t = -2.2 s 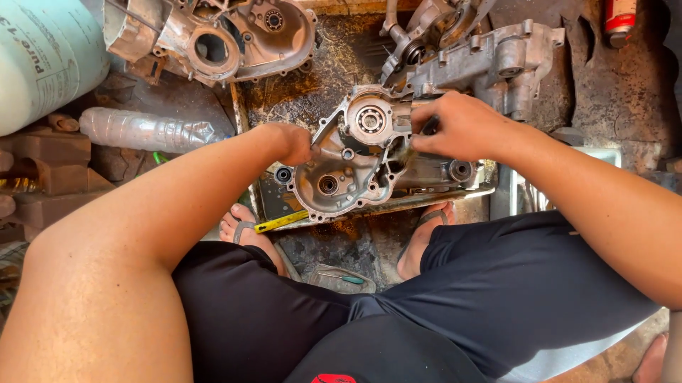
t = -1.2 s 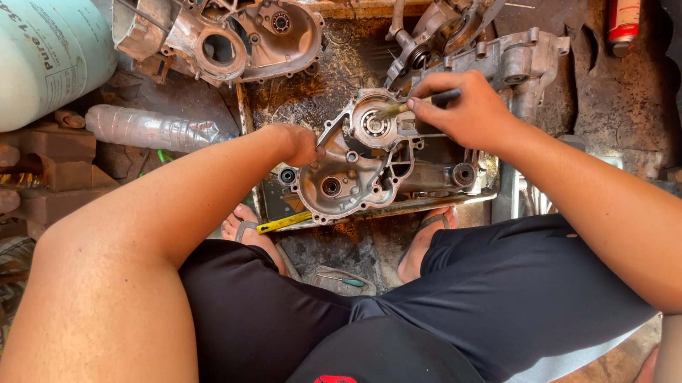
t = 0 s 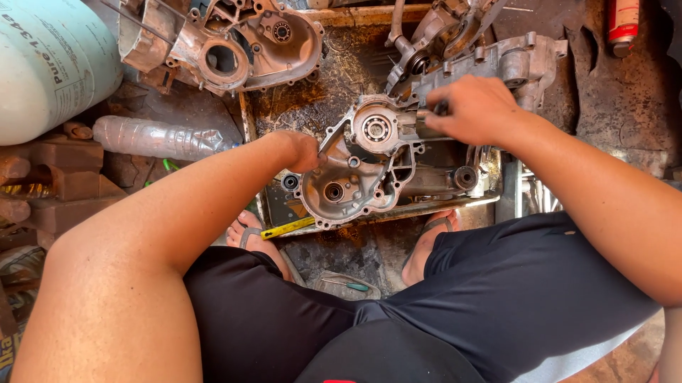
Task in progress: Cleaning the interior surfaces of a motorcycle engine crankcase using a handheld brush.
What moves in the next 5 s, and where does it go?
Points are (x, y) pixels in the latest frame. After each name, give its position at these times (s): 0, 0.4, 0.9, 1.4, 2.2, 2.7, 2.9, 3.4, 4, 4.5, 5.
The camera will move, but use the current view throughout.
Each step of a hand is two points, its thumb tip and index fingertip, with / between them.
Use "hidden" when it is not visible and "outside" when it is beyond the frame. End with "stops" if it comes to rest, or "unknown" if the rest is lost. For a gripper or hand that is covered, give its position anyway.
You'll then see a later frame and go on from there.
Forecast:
black-handled cleaning brush: (433, 113) (397, 135) (382, 143) (380, 133) (387, 113) (384, 109) (397, 115) (382, 125) (389, 128) (389, 130) (377, 146)
right hand: (427, 115)/(428, 123) (397, 141)/(389, 140) (380, 150)/(379, 149) (379, 138)/(380, 137) (384, 111)/(382, 117) (381, 110)/(377, 116) (388, 117)/(392, 123) (379, 126)/(385, 129) (378, 127)/(383, 136) (381, 138)/(385, 140) (372, 150)/(369, 155)

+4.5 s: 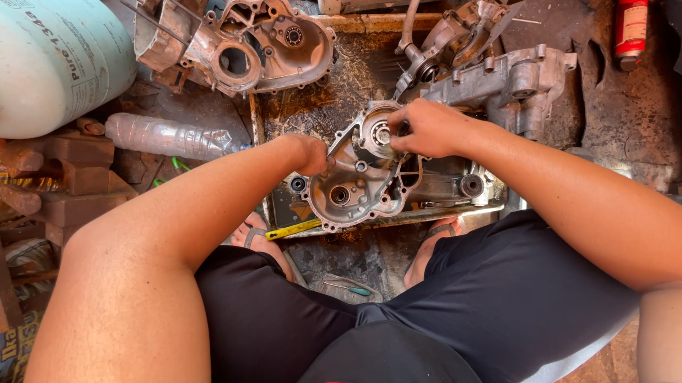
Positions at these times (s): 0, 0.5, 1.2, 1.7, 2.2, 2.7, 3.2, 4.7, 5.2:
black-handled cleaning brush: (399, 136) (386, 151) (385, 140) (379, 114) (385, 116) (387, 120) (406, 103) (403, 102) (412, 89)
right hand: (390, 143)/(394, 146) (381, 155)/(378, 160) (383, 142)/(380, 150) (375, 119)/(373, 117) (378, 119)/(381, 120) (378, 126)/(378, 126) (402, 113)/(402, 112) (402, 110)/(399, 115) (403, 93)/(403, 95)

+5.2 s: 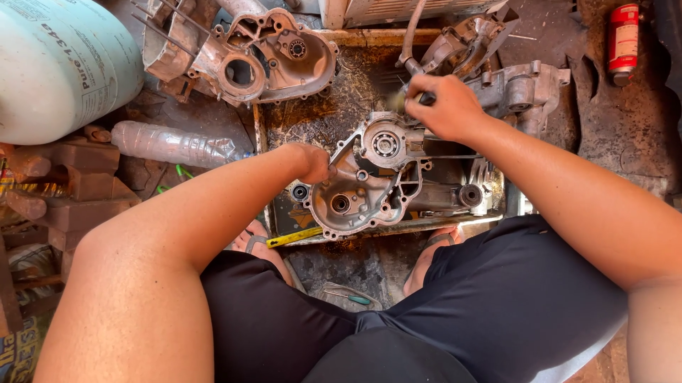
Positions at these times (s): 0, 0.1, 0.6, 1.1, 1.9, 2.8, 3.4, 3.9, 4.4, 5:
black-handled cleaning brush: (413, 101) (412, 109) (440, 69) (441, 95) (439, 103) (448, 96) (436, 102) (431, 107) (425, 117) (433, 116)
right hand: (405, 105)/(404, 107) (400, 114)/(403, 116) (439, 62)/(442, 67) (433, 96)/(432, 108) (433, 101)/(434, 111) (442, 89)/(435, 94) (437, 104)/(431, 106) (426, 105)/(423, 107) (422, 121)/(415, 127) (434, 122)/(428, 126)

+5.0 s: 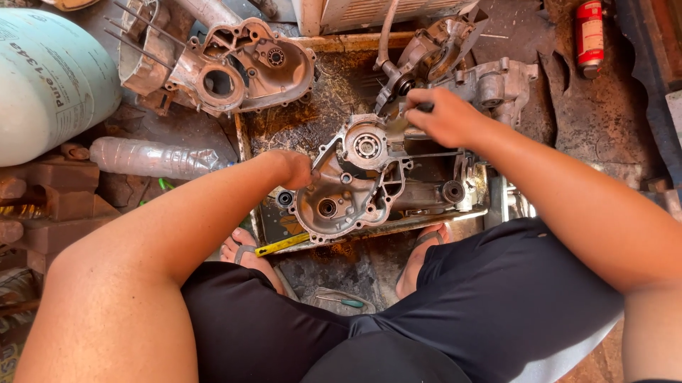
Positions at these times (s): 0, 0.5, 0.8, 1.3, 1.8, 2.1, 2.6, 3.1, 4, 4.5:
black-handled cleaning brush: (409, 116) (408, 93) (401, 75) (380, 83) (390, 72) (392, 73) (384, 72) (384, 67) (409, 139) (417, 134)
left hand: (312, 181)/(300, 183) (323, 176)/(301, 187) (323, 174)/(300, 184) (324, 173)/(301, 184) (323, 173)/(299, 183) (323, 173)/(299, 185) (323, 174)/(300, 185) (323, 174)/(301, 185) (318, 186)/(309, 170) (319, 184)/(310, 174)
right hand: (411, 122)/(406, 126) (402, 88)/(405, 96) (399, 73)/(402, 78) (377, 77)/(385, 92) (385, 62)/(393, 74) (392, 66)/(394, 74) (374, 67)/(381, 73) (376, 76)/(384, 80) (403, 148)/(401, 142) (409, 133)/(409, 133)

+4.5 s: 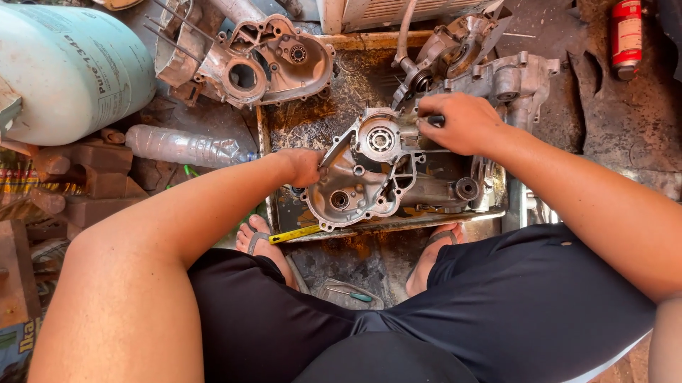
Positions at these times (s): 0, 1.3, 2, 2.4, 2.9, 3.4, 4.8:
black-handled cleaning brush: (426, 123) (435, 100) (430, 102) (433, 94) (430, 99) (429, 104) (426, 119)
right hand: (418, 122)/(419, 122) (420, 98)/(429, 104) (419, 107)/(428, 107) (423, 97)/(428, 101) (420, 101)/(428, 111) (413, 101)/(420, 115) (421, 122)/(427, 123)

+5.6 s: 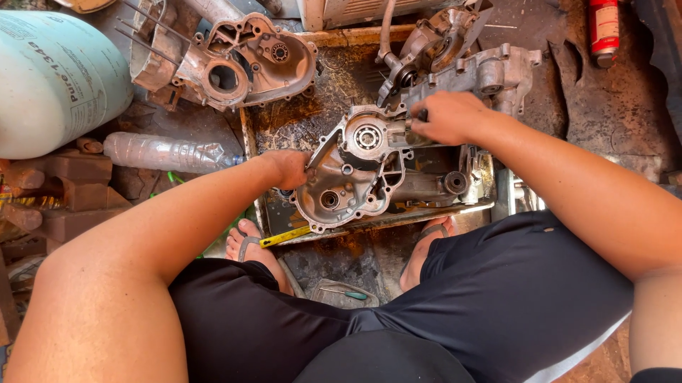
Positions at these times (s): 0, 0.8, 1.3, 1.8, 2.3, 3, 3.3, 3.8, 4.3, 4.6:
black-handled cleaning brush: (418, 123) (384, 227) (417, 168) (406, 108) (401, 107) (377, 128) (370, 123) (383, 112) (371, 124) (370, 121)
left hand: (317, 175)/(309, 165) (316, 175)/(309, 166) (316, 179)/(305, 174) (312, 175)/(306, 180) (318, 177)/(305, 173) (318, 174)/(309, 170) (319, 174)/(310, 166) (318, 177)/(305, 174) stops
right hand: (410, 126)/(407, 126) (390, 232)/(390, 236) (411, 182)/(401, 177) (394, 110)/(392, 115) (395, 111)/(394, 114) (374, 135)/(366, 136) (358, 126)/(354, 127) (377, 113)/(377, 119) (362, 127)/(359, 130) (361, 124)/(356, 127)

